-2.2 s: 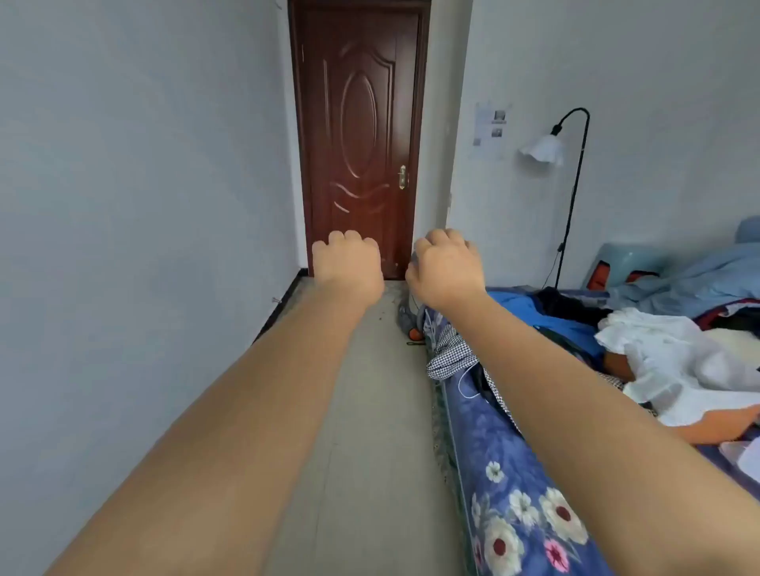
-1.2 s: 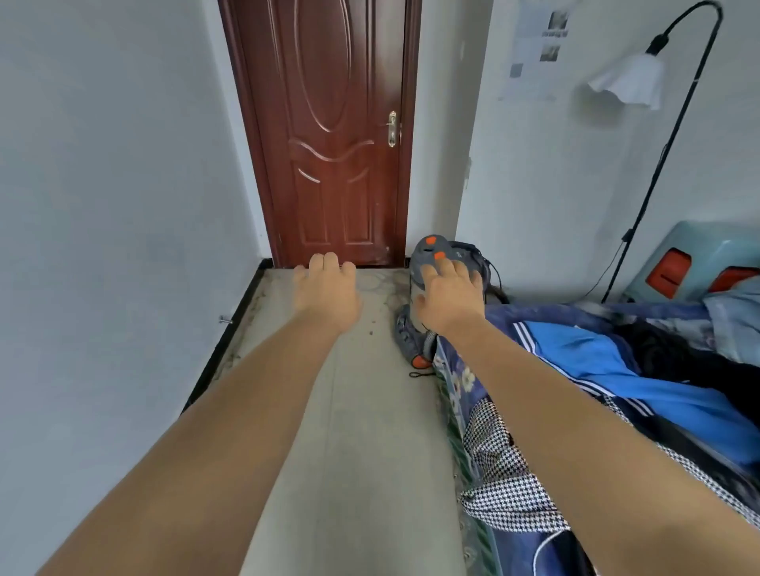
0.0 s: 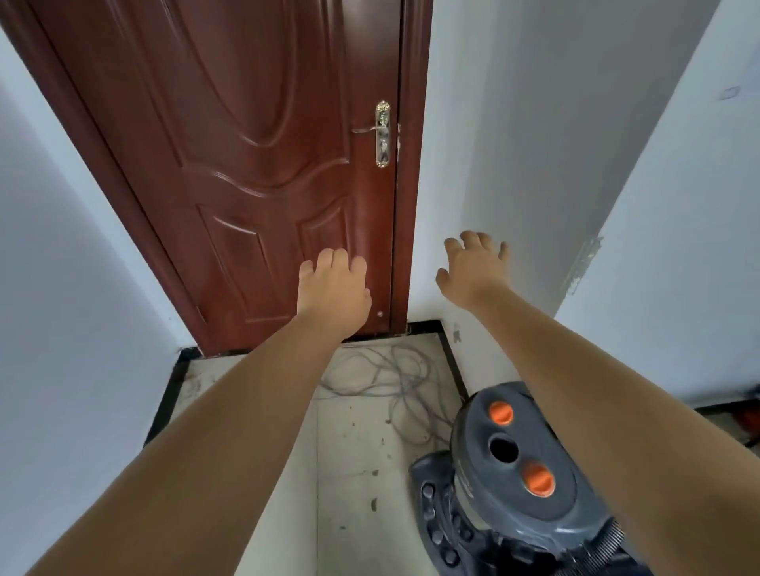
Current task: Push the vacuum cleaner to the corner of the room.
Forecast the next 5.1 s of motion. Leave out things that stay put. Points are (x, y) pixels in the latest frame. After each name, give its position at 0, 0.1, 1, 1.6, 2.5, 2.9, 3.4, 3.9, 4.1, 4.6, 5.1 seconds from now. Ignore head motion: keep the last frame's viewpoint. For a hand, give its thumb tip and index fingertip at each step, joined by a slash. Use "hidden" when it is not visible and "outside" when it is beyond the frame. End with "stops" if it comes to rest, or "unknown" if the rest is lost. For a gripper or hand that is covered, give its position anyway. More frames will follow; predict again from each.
grey canister vacuum cleaner: (517, 481) (517, 481) (517, 481) (519, 463) (371, 460) (333, 452) (337, 478) outside outside outside outside
left hand: (366, 281)/(354, 258) (355, 253)/(345, 233) (532, 347)/(542, 343) (510, 417)/(527, 418) (374, 408)/(391, 425) (348, 410)/(355, 429) (347, 432)/(363, 451) (373, 535)/(390, 560) outside outside unknown
right hand: (445, 267)/(450, 240) (424, 241)/(430, 219) (555, 404)/(579, 411) (543, 456)/(557, 471) (349, 446)/(356, 466) (306, 421)/(303, 443) (310, 448)/(307, 470) (324, 553)/outside outside outside unknown

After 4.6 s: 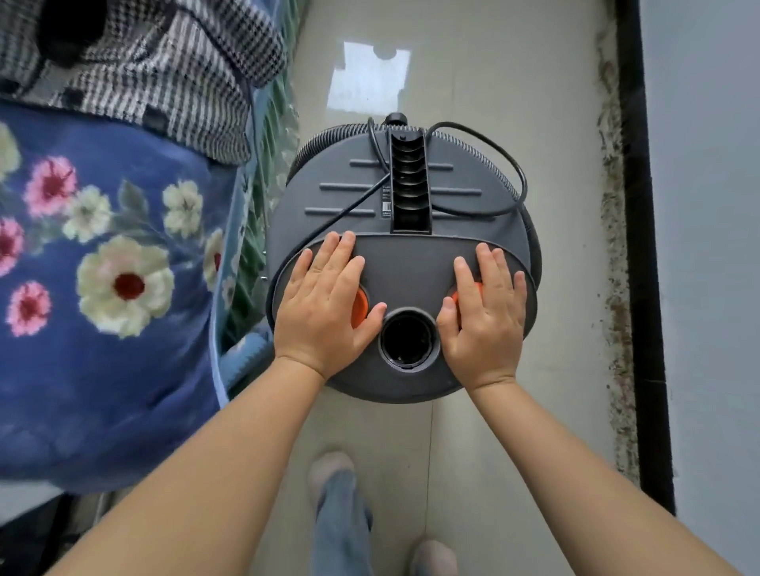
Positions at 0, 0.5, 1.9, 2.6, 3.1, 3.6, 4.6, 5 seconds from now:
grey canister vacuum cleaner: (401, 264) (410, 59) outside outside outside outside stops
black power cord with plug: (382, 183) (382, 183) (382, 183) (382, 183) (382, 183) (382, 183) outside outside
left hand: (377, 293)/(353, 252) (385, 50)/(363, 20) outside outside outside outside outside outside
right hand: (454, 287)/(464, 252) (452, 52)/(460, 21) outside outside outside outside outside outside

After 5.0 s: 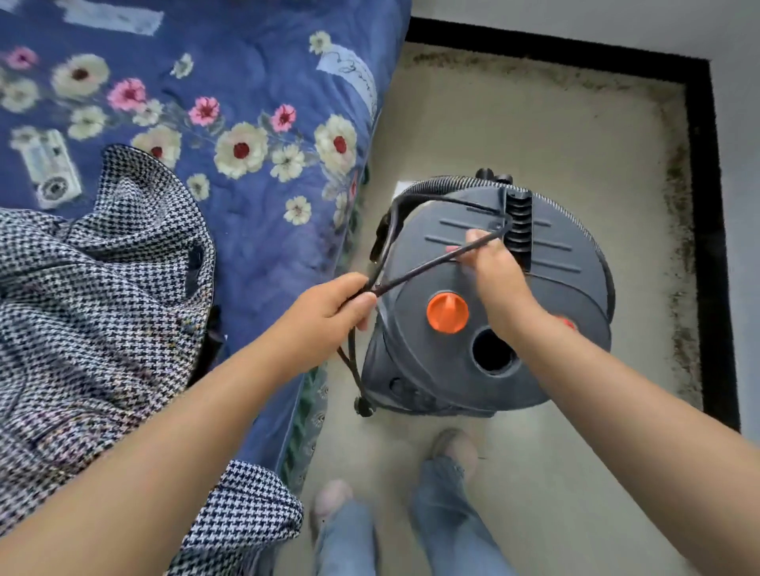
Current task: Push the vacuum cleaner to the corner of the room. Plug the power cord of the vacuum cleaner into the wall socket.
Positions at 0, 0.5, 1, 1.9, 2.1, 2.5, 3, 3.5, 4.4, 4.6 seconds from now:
black power cord with plug: (398, 280) (580, 368) outside outside outside outside outside outside outside (739, 7)
left hand: (377, 292)/(363, 318) (397, 494)/(395, 532) outside outside outside outside outside outside outside outside
right hand: (463, 236)/(448, 236) (697, 529)/(616, 539) outside unknown

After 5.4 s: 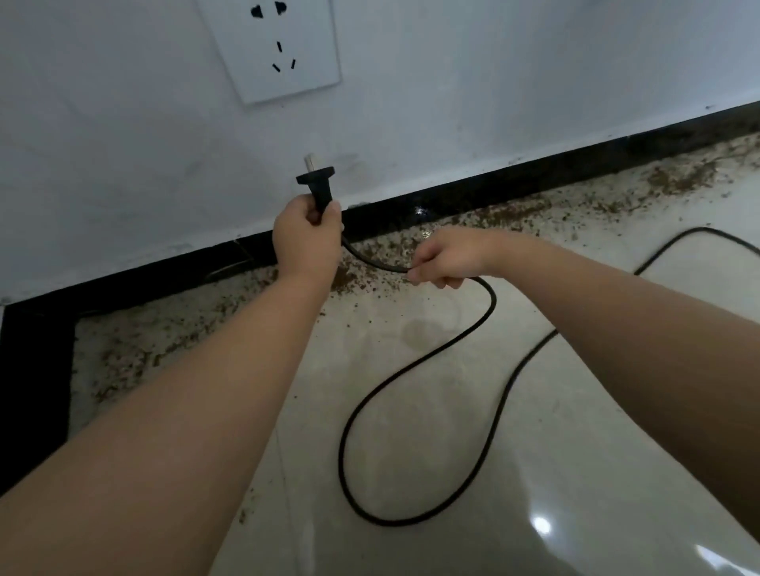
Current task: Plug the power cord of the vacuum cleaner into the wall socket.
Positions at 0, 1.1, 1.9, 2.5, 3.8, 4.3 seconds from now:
black power cord with plug: (457, 338) (406, 162) (390, 162) (352, 144) (369, 116) outside
left hand: (330, 198)/(335, 201) (301, 60)/(337, 67) (295, 30)/(330, 47) (246, 8)/(276, 37) (267, 16)/(291, 34) (355, 18)/(361, 14)
right hand: (402, 278)/(415, 288) (403, 152)/(432, 179) (390, 136)/(416, 184) (347, 112)/(347, 158) (385, 76)/(376, 99) (515, 147)/(493, 141)

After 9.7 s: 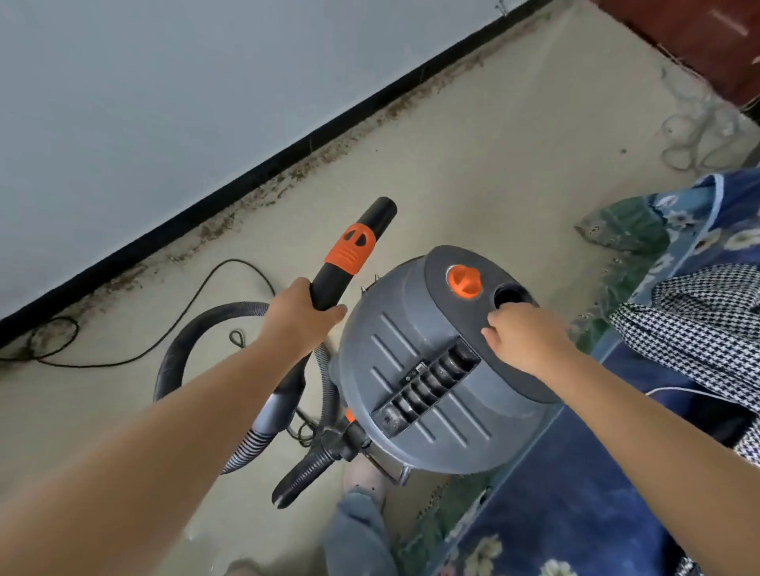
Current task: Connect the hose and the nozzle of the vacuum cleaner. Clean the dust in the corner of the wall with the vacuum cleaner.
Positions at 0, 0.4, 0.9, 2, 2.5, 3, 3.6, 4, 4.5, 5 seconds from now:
ribbed vacuum hose with black and orange nozzle: (283, 398) outside outside outside outside outside outside outside outside outside
left hand: (340, 301)/(317, 300) outside outside outside outside outside outside outside outside outside
right hand: (481, 318)/(494, 327) (109, 484)/(113, 421) outside outside outside outside outside outside outside outside

